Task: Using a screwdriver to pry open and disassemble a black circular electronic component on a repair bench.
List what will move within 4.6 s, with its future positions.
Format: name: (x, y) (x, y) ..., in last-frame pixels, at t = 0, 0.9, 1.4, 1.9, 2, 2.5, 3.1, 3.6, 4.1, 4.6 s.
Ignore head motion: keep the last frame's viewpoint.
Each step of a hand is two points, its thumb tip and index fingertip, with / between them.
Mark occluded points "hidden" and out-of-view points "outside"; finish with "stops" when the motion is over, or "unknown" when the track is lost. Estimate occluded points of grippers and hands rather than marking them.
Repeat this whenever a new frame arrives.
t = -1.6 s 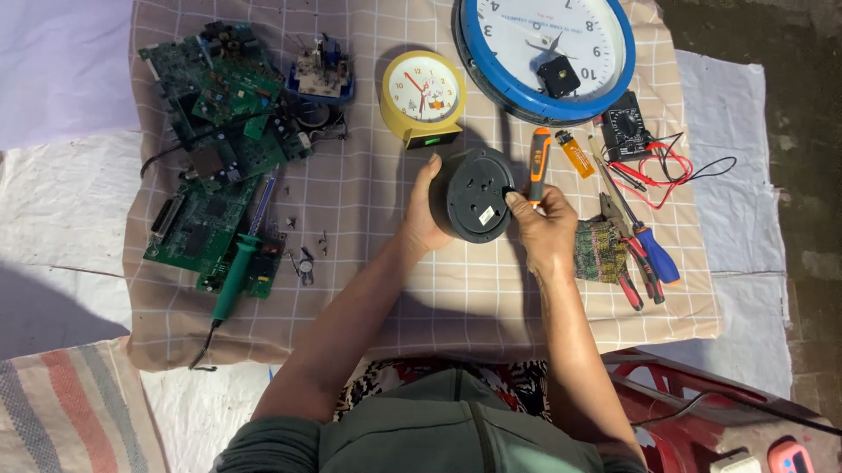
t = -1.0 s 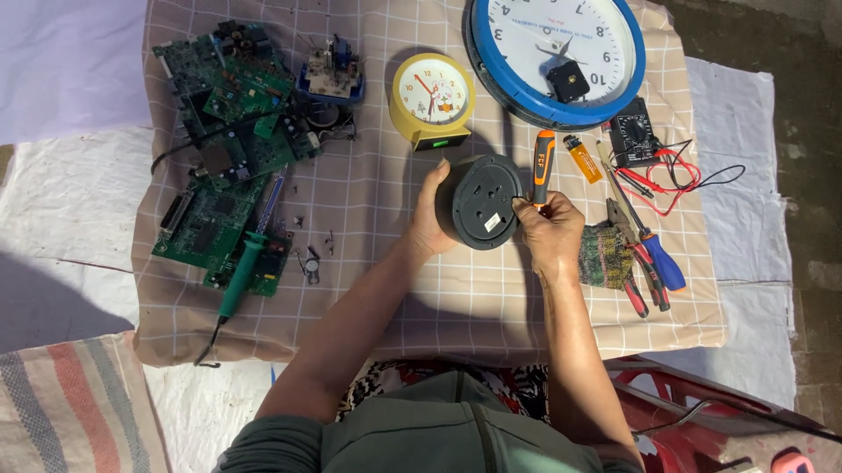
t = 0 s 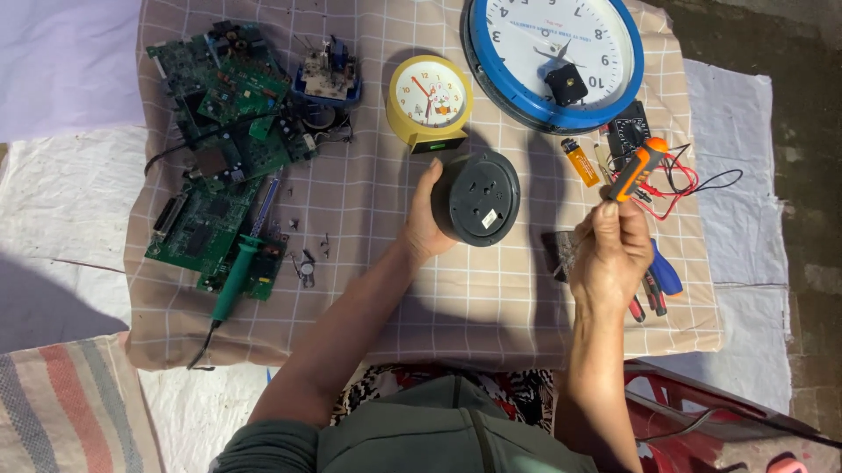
orange and black screwdriver: (618, 192) (598, 227) (594, 228) (581, 236) (577, 240) (561, 246) (594, 250) (594, 253) (584, 247) (554, 245)
right hand: (607, 203)/(603, 200) (616, 233)/(609, 219) (592, 228)/(606, 219) (578, 235)/(595, 224) (573, 241)/(588, 232) (554, 244)/(569, 235) (596, 249)/(612, 239) (599, 252)/(613, 245) (567, 230)/(575, 237) (520, 223)/(538, 227)

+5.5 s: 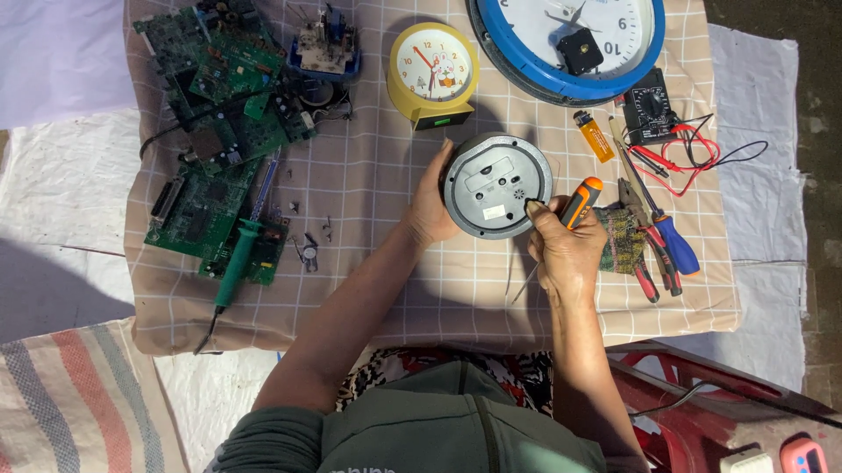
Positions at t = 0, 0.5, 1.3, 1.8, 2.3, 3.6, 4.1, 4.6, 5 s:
black round clock housing: (497, 185) (497, 192) (510, 198) (507, 196) (511, 197) (503, 185) stops
orange and black screwdriver: (570, 221) (570, 225) (588, 225) (585, 219) (582, 212) (635, 215) (619, 201) (610, 196) (604, 185)
left hand: (456, 138)/(492, 142) (459, 144)/(493, 150) (467, 167)/(506, 170) (469, 166)/(495, 167) (472, 159)/(504, 172) (462, 154)/(504, 158) (465, 157)/(503, 162) (473, 158)/(506, 167) (472, 160)/(504, 169)
right hand: (530, 202)/(548, 209) (532, 207)/(550, 210) (547, 205)/(566, 204) (544, 201)/(560, 201) (544, 194)/(558, 195) (664, 240)/(683, 219) (640, 222)/(660, 203) (611, 207)/(703, 183) (648, 214)/(683, 176)

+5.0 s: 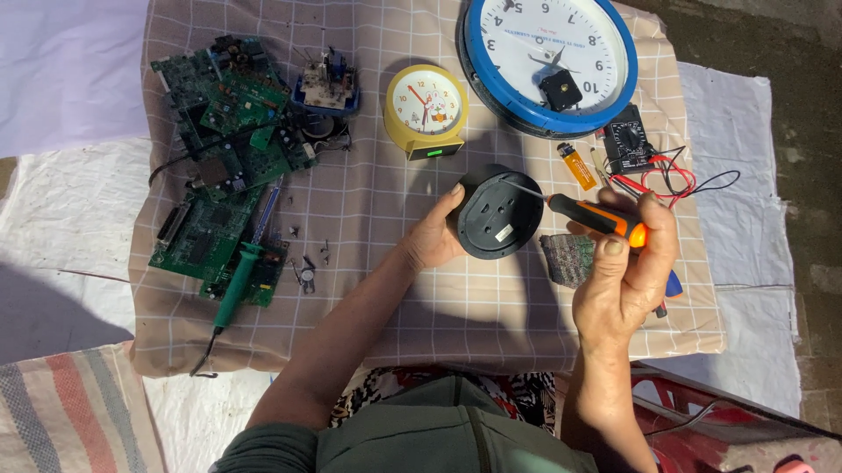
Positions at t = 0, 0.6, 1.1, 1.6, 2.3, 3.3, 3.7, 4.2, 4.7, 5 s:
right hand: (618, 237)/(646, 203) (612, 233)/(635, 203) (588, 229)/(629, 206) (592, 237)/(642, 208) (587, 230)/(617, 204) (577, 230)/(621, 217) (569, 232)/(604, 218) (571, 232)/(612, 220) (573, 236)/(620, 226) (563, 241)/(594, 220)

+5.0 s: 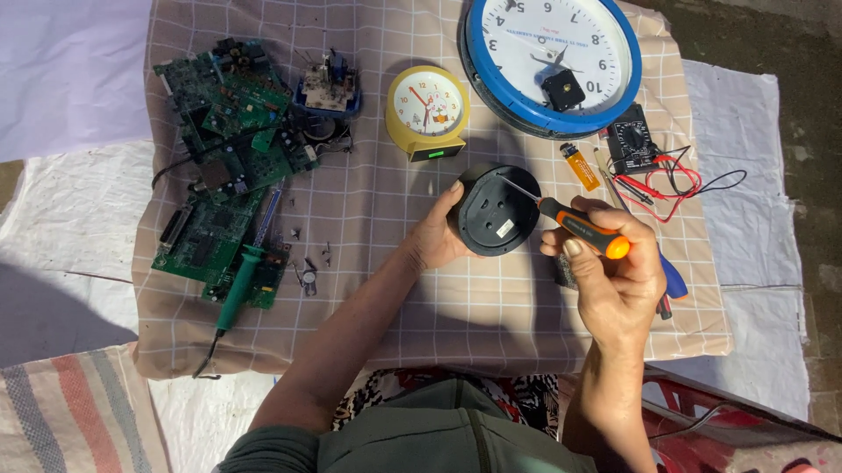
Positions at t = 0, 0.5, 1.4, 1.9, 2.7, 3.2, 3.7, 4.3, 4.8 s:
black round clock housing: (496, 210) (497, 210) (497, 210) (499, 211) (497, 201) (486, 166) (486, 166) (490, 171) (486, 176)
orange and black screwdriver: (564, 217) (567, 222) (569, 226) (572, 227) (577, 206) (581, 159) (571, 169) (582, 197) (582, 200)
left hand: (461, 174)/(501, 196) (459, 176)/(502, 198) (460, 175)/(500, 197) (460, 177)/(500, 196) (460, 165)/(501, 186) (456, 130)/(492, 150) (459, 132)/(489, 153) (471, 148)/(493, 152) (463, 144)/(492, 143)
right hand: (565, 242)/(595, 221) (564, 243)/(605, 225) (560, 239)/(607, 226) (563, 243)/(605, 224) (568, 223)/(602, 200) (553, 161)/(574, 142) (523, 163)/(524, 153) (528, 166)/(528, 153) (521, 171)/(520, 163)

